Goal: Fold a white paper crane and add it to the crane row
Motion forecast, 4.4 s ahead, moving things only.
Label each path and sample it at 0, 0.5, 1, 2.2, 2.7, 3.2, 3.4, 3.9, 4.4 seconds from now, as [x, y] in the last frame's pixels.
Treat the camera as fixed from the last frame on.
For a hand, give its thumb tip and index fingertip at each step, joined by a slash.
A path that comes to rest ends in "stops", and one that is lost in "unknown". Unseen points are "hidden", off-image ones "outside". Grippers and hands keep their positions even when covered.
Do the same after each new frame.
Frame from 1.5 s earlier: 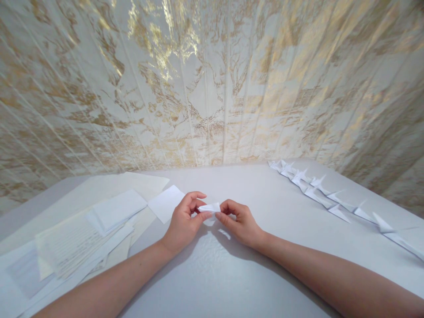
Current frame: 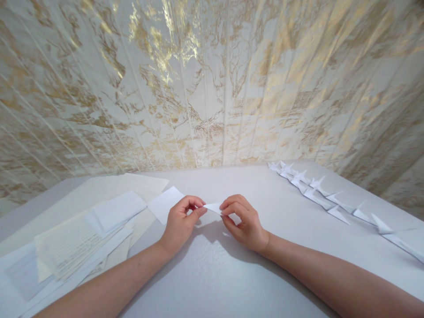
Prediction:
left hand: [204, 209]/[202, 210] [207, 212]/[206, 208] [210, 211]/[206, 216] [208, 213]/[207, 217] [210, 209]/[209, 210] [210, 209]/[207, 206] [209, 209]/[206, 206] [209, 212]/[212, 213] [208, 214]/[214, 214]
right hand: [226, 214]/[223, 219] [225, 216]/[223, 222] [225, 221]/[217, 230] [216, 217]/[219, 205] [219, 214]/[221, 212] [221, 215]/[216, 211] [222, 214]/[216, 210] [222, 211]/[220, 213] [222, 212]/[219, 216]

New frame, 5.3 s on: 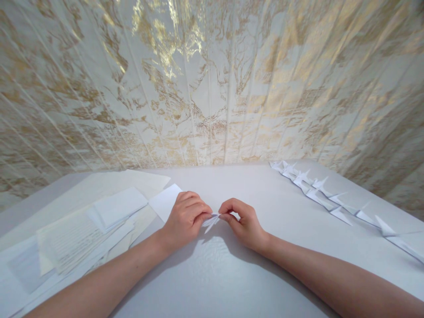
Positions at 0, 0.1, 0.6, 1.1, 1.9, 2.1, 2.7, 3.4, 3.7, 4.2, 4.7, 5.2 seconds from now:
partly folded white paper crane: [212, 219] [211, 220] [210, 212] [211, 214] [213, 223] [215, 216] [216, 216] [215, 221] [210, 218] [212, 205] [214, 213] [211, 217]
left hand: [210, 211]/[212, 216] [212, 212]/[213, 217] [213, 216]/[216, 211] [214, 215]/[212, 217] [213, 213]/[213, 222] [216, 212]/[215, 217] [221, 225]/[213, 224] [217, 220]/[212, 222] [208, 208]/[206, 215] [210, 210]/[212, 201] [209, 210]/[212, 207] [212, 206]/[213, 211]
right hand: [222, 213]/[222, 219] [221, 213]/[223, 216] [222, 211]/[224, 214] [218, 216]/[219, 220] [217, 222]/[224, 230] [217, 216]/[225, 223] [215, 216]/[224, 219] [220, 214]/[222, 223] [217, 218]/[219, 227] [216, 213]/[219, 223] [220, 215]/[217, 209] [216, 217]/[216, 212]

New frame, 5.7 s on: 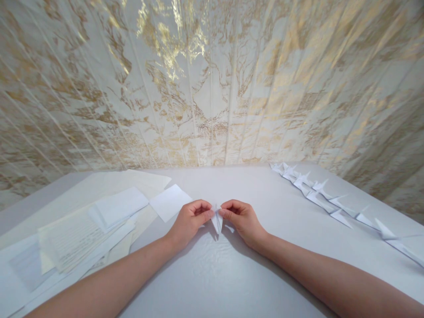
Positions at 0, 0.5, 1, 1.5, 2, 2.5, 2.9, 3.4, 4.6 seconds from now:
left hand: [216, 213]/[213, 214] [215, 214]/[207, 217] [216, 214]/[205, 206] [220, 215]/[211, 218] [217, 210]/[210, 218] [212, 211]/[202, 211] [213, 214]/[205, 200] [215, 215]/[214, 213] [214, 218]/[211, 218]
right hand: [218, 211]/[220, 213] [217, 212]/[222, 215] [216, 214]/[224, 212] [213, 221]/[222, 212] [214, 221]/[224, 212] [216, 215]/[221, 213] [217, 215]/[221, 212] [215, 221]/[219, 213] [220, 224]/[219, 211]

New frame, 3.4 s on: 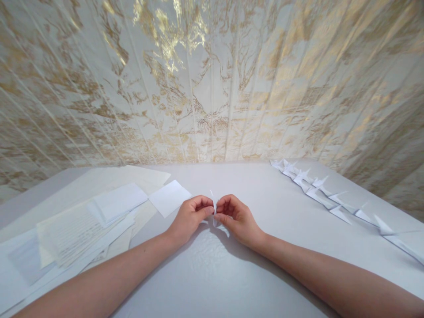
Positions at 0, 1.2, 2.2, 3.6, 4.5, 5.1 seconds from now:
left hand: [214, 210]/[214, 209] [214, 213]/[211, 214] [210, 213]/[216, 218] [212, 209]/[205, 215] [217, 222]/[205, 223] [214, 205]/[210, 214]
right hand: [215, 217]/[219, 209] [220, 219]/[219, 207] [222, 215]/[218, 219] [220, 209]/[222, 211] [220, 213]/[222, 206] [218, 213]/[218, 195]

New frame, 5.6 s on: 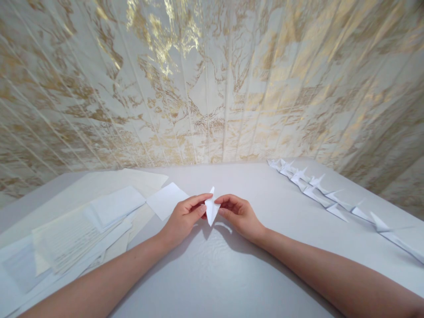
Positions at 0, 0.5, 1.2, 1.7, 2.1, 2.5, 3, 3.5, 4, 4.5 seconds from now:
left hand: [207, 207]/[212, 196] [208, 210]/[212, 202] [208, 205]/[212, 206] [210, 212]/[212, 202] [210, 210]/[212, 203] [212, 213]/[213, 207] [207, 214]/[212, 213] [210, 212]/[214, 215] [214, 211]/[209, 214] [214, 212]/[207, 217]
right hand: [217, 211]/[216, 205] [217, 208]/[218, 205] [217, 210]/[216, 209] [217, 211]/[216, 206] [215, 216]/[215, 207] [216, 210]/[216, 210] [219, 213]/[215, 213] [218, 211]/[215, 213] [215, 208]/[216, 210] [213, 208]/[221, 211]

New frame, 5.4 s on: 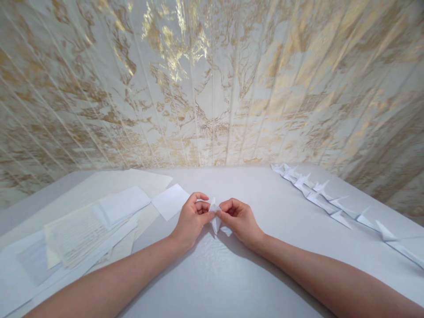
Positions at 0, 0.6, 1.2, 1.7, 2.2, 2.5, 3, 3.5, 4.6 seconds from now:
partly folded white paper crane: [215, 215] [216, 216] [215, 218] [214, 222] [210, 233] [209, 234] [210, 233] [212, 234] [214, 217]
left hand: [219, 213]/[207, 201] [220, 214]/[215, 213] [216, 215]/[211, 218] [215, 210]/[214, 212] [209, 220]/[208, 214] [210, 228]/[210, 227] [205, 229]/[207, 220] [209, 228]/[207, 229] [215, 214]/[206, 211]
right hand: [215, 213]/[223, 215] [215, 212]/[223, 214] [217, 213]/[225, 210] [217, 218]/[219, 207] [220, 224]/[216, 223] [218, 226]/[214, 229] [217, 228]/[215, 220] [217, 227]/[221, 228] [214, 222]/[220, 219]

